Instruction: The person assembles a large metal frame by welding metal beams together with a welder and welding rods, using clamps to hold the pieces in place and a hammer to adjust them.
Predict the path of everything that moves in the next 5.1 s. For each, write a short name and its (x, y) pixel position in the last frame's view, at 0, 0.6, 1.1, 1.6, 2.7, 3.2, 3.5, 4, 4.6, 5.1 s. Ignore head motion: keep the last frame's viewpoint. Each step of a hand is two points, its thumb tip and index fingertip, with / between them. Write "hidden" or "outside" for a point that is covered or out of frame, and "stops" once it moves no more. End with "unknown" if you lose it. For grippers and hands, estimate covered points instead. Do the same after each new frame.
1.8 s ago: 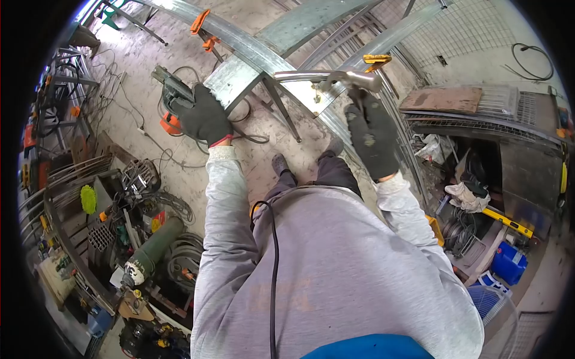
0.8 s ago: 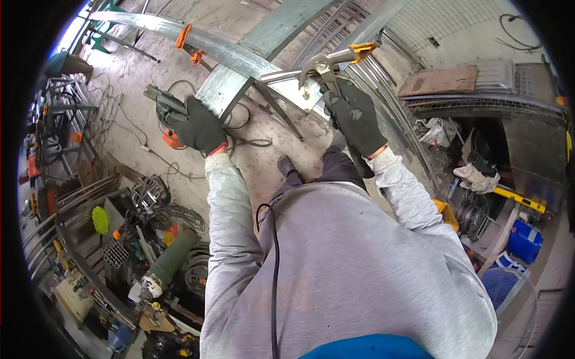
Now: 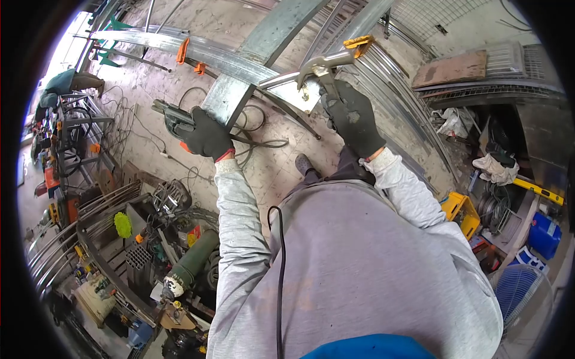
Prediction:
claw hammer with black and yellow handle: (328, 83) (326, 84) (324, 85) (326, 89) (356, 139) (245, 221) (259, 260) (268, 282) (273, 278) (270, 275)
welding electrode holder with rod and cable: (177, 115) (177, 115) (178, 116) (177, 115) (181, 205) (236, 245) (260, 276) (301, 276) (314, 271) (314, 267)
left hand: (196, 109)/(182, 122) (195, 108)/(183, 119) (195, 108)/(185, 119) (195, 108)/(183, 119) (200, 209)/(199, 196) (249, 261)/(223, 241) (283, 283)/(260, 271) (328, 279)/(299, 278) (337, 272)/(316, 265) (336, 266)/(319, 267)
right hand: (332, 99)/(326, 91) (325, 101)/(320, 92) (327, 102)/(322, 90) (329, 105)/(324, 89) (356, 154)/(351, 139) (253, 236)/(247, 216) (288, 272)/(279, 263) (315, 285)/(307, 274) (315, 279)/(303, 274) (311, 275)/(298, 272)

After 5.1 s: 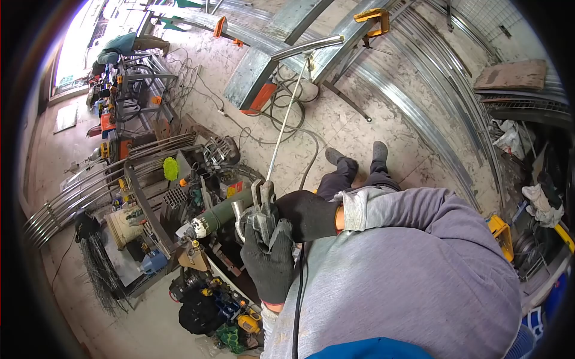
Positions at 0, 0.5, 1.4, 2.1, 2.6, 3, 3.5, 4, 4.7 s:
claw hammer with black and yellow handle: (241, 217) (241, 217) (242, 217) (242, 216) (242, 214) (241, 213) (243, 210) (298, 185) hidden
welding electrode holder with rod and cable: (264, 215) (265, 215) (264, 218) (264, 215) (266, 213) (265, 212) (264, 210) (213, 246) (233, 224)
left hand: (284, 222)/(272, 219) (285, 222)/(273, 218) (284, 226)/(270, 222) (284, 223)/(273, 217) (284, 221)/(272, 214) (282, 221)/(271, 213) (284, 223)/(272, 212) (250, 238)/(240, 238) (248, 221)/(248, 214)
right hand: (277, 231)/(269, 224) (277, 231)/(273, 223) (279, 232)/(268, 223) (278, 229)/(273, 221) (281, 229)/(272, 220) (280, 228)/(276, 218) (289, 230)/(278, 220) (304, 194)/(300, 184) (428, 206)/(430, 205)

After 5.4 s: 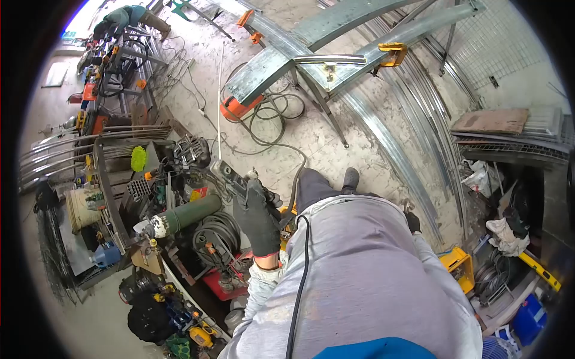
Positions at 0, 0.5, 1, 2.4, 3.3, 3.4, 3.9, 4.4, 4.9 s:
claw hammer with black and yellow handle: hidden hidden hidden hidden outside outside (372, 3) stops
welding electrode holder with rod and cable: (234, 181) (225, 194) hidden hidden hidden hidden hidden hidden hidden
left hand: (253, 183)/(255, 180) (237, 192)/(244, 194) (81, 320)/(76, 304) unknown
right hand: (402, 212)/(401, 214) (400, 208)/(402, 209) (398, 201)/(398, 199) (405, 200)/(405, 200) outside (365, 2)/outside (358, 8)/(349, 4) (291, 194)/(275, 184) (205, 243)/(198, 239)

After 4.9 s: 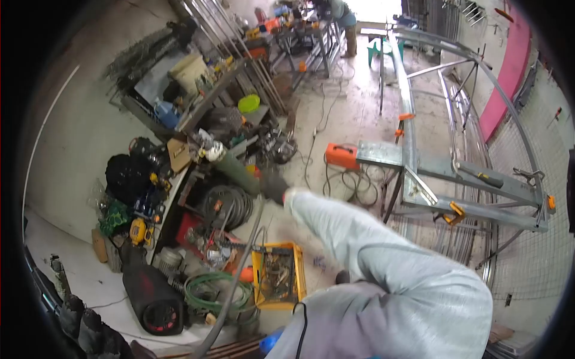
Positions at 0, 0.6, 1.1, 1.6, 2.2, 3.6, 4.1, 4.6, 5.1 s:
welding electrode holder with rod and cable: (52, 296) (96, 235) (117, 205) (219, 162) hidden (554, 222) (552, 225) (536, 203) (541, 207)
right hand: (249, 193)/(247, 186) (313, 221)/(307, 213) (283, 275)/(273, 265) (410, 279)/(415, 270) (468, 304)/(470, 296) (532, 226)/(530, 216) (531, 227)/(531, 208) (541, 224)/(537, 220) (545, 234)/(547, 233)

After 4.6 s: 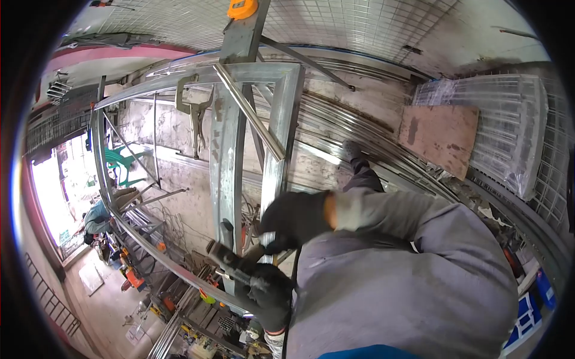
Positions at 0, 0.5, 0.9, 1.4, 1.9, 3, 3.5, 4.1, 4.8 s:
welding electrode holder with rod and cable: (235, 263) (239, 263) (237, 264) (249, 244) (235, 274) (262, 204) (272, 176) (277, 175) (285, 175)
left hand: (263, 268)/(254, 271) (270, 274)/(255, 271) (261, 272)/(253, 250) (288, 238)/(262, 223) (244, 279)/(242, 265) (276, 200)/(265, 200) (293, 179)/(256, 166) (293, 191)/(266, 180) (292, 189)/(282, 184)
right hand: (270, 248)/(264, 235) (306, 88)/(306, 69) (282, 245)/(271, 227) (287, 251)/(269, 227) (288, 245)/(275, 228) (268, 214)/(259, 213) (263, 165)/(254, 180) (245, 179)/(231, 191) (243, 218)/(233, 225)

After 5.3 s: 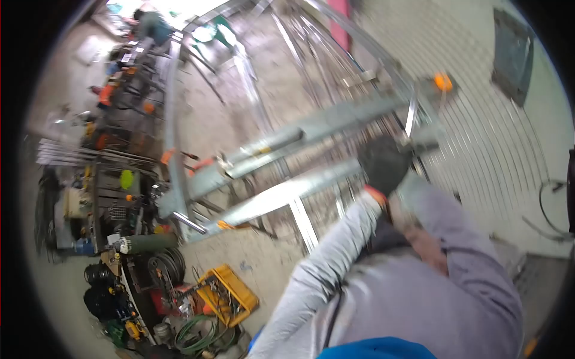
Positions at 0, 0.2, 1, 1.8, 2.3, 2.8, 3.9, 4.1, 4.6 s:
welding electrode holder with rod and cable: (415, 148) (418, 148) (442, 174) (451, 208) (453, 226) (455, 226) (355, 241) (356, 187) (374, 129)
left hand: (409, 150)/(395, 143) (413, 159)/(404, 149) (442, 195)/(439, 173) (454, 221)/(451, 209) (457, 238)/(456, 231) (460, 231)/(448, 215) (371, 247)/(365, 247) (375, 196)/(361, 193) (386, 133)/(363, 125)
right hand: (382, 139)/(363, 137) (385, 142)/(370, 142) (364, 163)/(364, 147) (393, 178)/(388, 161) (387, 181)/(379, 162) (387, 184)/(380, 171) (384, 177)/(385, 157) (419, 171)/(411, 165) (426, 135)/(420, 133)

